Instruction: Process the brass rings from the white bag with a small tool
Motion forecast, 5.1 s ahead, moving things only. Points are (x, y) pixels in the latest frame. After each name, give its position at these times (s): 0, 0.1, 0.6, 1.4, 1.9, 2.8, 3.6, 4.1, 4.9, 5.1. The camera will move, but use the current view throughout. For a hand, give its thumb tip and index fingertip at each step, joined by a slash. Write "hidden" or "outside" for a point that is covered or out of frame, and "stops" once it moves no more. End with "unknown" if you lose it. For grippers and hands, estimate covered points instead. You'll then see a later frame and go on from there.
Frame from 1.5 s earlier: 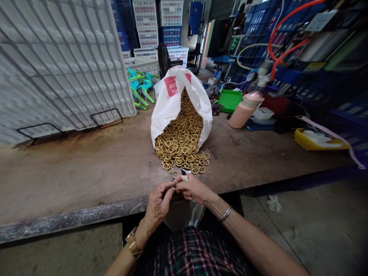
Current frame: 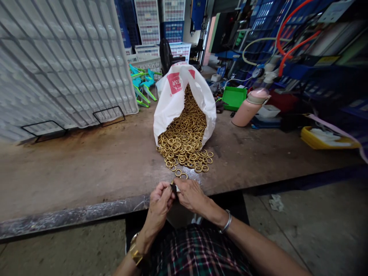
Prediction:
small snips with white handle: (175, 189) (175, 189) (176, 183) (180, 184) (176, 189) (181, 172) (174, 180) (173, 179) stops
brass ring: (184, 176) (184, 176) (179, 181) (170, 190) (170, 189) (169, 193) hidden hidden hidden hidden
brass ring: (178, 173) (178, 173) (178, 173) (178, 173) (178, 173) (177, 173) (167, 179) (166, 181) (163, 186) (164, 187)
left hand: (171, 185)/(172, 191) (171, 185)/(172, 191) (173, 191)/(172, 199) (169, 189)/(171, 196) (168, 189)/(169, 194) (167, 190)/(169, 199) (166, 179)/(168, 183) unknown
right hand: (179, 190)/(175, 189) (179, 190)/(175, 188) (183, 185)/(178, 182) (171, 182)/(173, 191) (177, 190)/(174, 191) (183, 173)/(182, 169) (179, 182)/(171, 178) unknown

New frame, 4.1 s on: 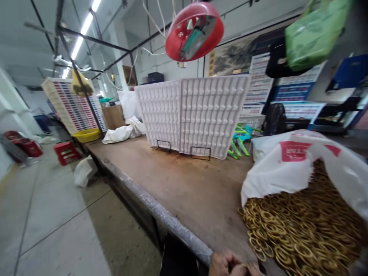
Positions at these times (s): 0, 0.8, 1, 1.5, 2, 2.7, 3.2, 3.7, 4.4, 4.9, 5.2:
small snips with white handle: (260, 270) (260, 265) (258, 264) (257, 264) (239, 274) outside outside outside outside outside outside
brass ring: (253, 260) (249, 261) (249, 264) (248, 264) (246, 264) outside hidden hidden hidden hidden hidden
brass ring: outside outside outside outside outside hidden hidden (254, 274) (249, 274) (248, 271) (249, 270)

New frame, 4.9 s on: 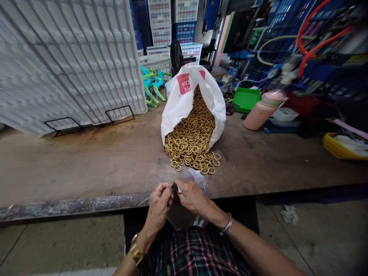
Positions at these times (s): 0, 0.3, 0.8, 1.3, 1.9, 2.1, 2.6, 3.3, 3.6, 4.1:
small snips with white handle: (177, 189) (176, 189) (177, 184) (178, 168) (181, 174) (179, 183) (180, 181) (180, 181) (173, 188) (173, 188)
brass ring: (173, 186) (172, 185) (177, 194) (167, 197) hidden hidden hidden hidden hidden hidden
brass ring: hidden hidden hidden hidden (177, 176) (172, 184) stops
left hand: (171, 186)/(171, 192) (171, 186)/(172, 193) (175, 195)/(174, 201) (169, 191)/(168, 188) (169, 184)/(168, 185) (171, 183)/(171, 185) (172, 185)/(173, 190) (170, 185)/(170, 191) (170, 184)/(170, 191) (170, 186)/(170, 194)
right hand: (180, 191)/(175, 191) (180, 192)/(175, 190) (183, 187)/(178, 184) (181, 170)/(182, 166) (182, 176)/(179, 172) (177, 183)/(174, 181) (172, 181)/(173, 186) (175, 180)/(173, 185) (176, 189)/(172, 187) (177, 189)/(173, 186)

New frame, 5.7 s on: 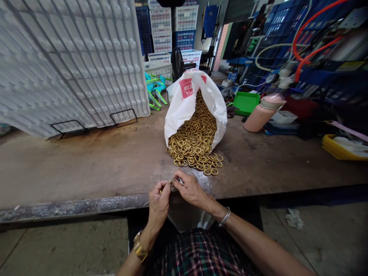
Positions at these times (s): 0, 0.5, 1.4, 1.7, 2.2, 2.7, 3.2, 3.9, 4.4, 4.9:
small snips with white handle: (180, 181) (181, 180) (181, 180) (179, 185) (175, 189) (175, 190) (177, 171) (186, 170) (187, 185) (185, 183)
brass ring: (172, 184) (171, 184) (171, 187) (172, 185) (172, 185) (171, 187) (171, 192) hidden hidden hidden
brass ring: hidden hidden hidden hidden hidden hidden hidden (177, 170) (174, 187) (175, 189)
left hand: (172, 183)/(172, 188) (173, 184)/(173, 188) (171, 187)/(171, 191) (170, 186)/(170, 192) (170, 186)/(170, 193) (170, 188)/(170, 196) (169, 189)/(169, 197) (167, 186)/(165, 189) (171, 188)/(174, 193) (175, 190)/(177, 196)
right hand: (174, 181)/(173, 183) (173, 181)/(173, 184) (174, 180)/(172, 185) (177, 186)/(173, 187) (180, 192)/(174, 189) (178, 193)/(173, 192) (183, 175)/(180, 169) (180, 169)/(178, 171) (176, 185)/(176, 191) (176, 184)/(178, 191)

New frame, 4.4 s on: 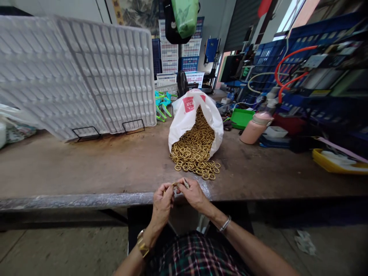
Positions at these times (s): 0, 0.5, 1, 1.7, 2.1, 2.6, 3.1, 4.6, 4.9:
small snips with white handle: (186, 184) (185, 183) (186, 182) (181, 191) (180, 191) (176, 172) (184, 174) (186, 179) (185, 179)
bunch of brass rings: (168, 198) (171, 199) (174, 200) (175, 195) (172, 197) (168, 198) (166, 191) (173, 197) (172, 197)
brass ring: (178, 167) (178, 167) (178, 167) (178, 167) (178, 167) (178, 167) (178, 176) (177, 183) (176, 183)
left hand: (173, 185)/(175, 191) (176, 187)/(178, 193) (177, 185)/(178, 192) (178, 185)/(177, 191) (177, 187)/(177, 195) (172, 184)/(172, 189) (171, 180)/(169, 185) (176, 183)/(177, 189) (175, 182)/(175, 189)
right hand: (177, 183)/(177, 189) (177, 183)/(178, 190) (179, 182)/(180, 189) (184, 194)/(178, 192) (184, 192)/(179, 191) (182, 173)/(178, 170) (180, 175)/(180, 177) (178, 180)/(179, 185) (178, 179)/(177, 185)

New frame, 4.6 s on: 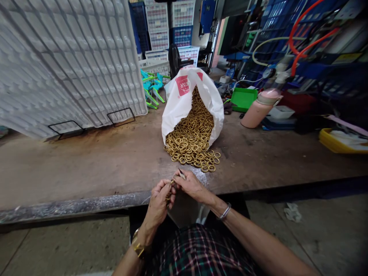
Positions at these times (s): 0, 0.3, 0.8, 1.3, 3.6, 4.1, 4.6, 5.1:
small snips with white handle: (182, 175) (181, 176) (175, 183) (174, 185) (219, 155) (217, 158) (214, 153) (216, 154)
right hand: (174, 177)/(175, 182) (173, 177)/(173, 182) (177, 186)/(173, 185) (178, 187)/(173, 184) (214, 157)/(217, 151) (218, 160)/(217, 157) (215, 155)/(214, 154) (215, 155)/(212, 154)

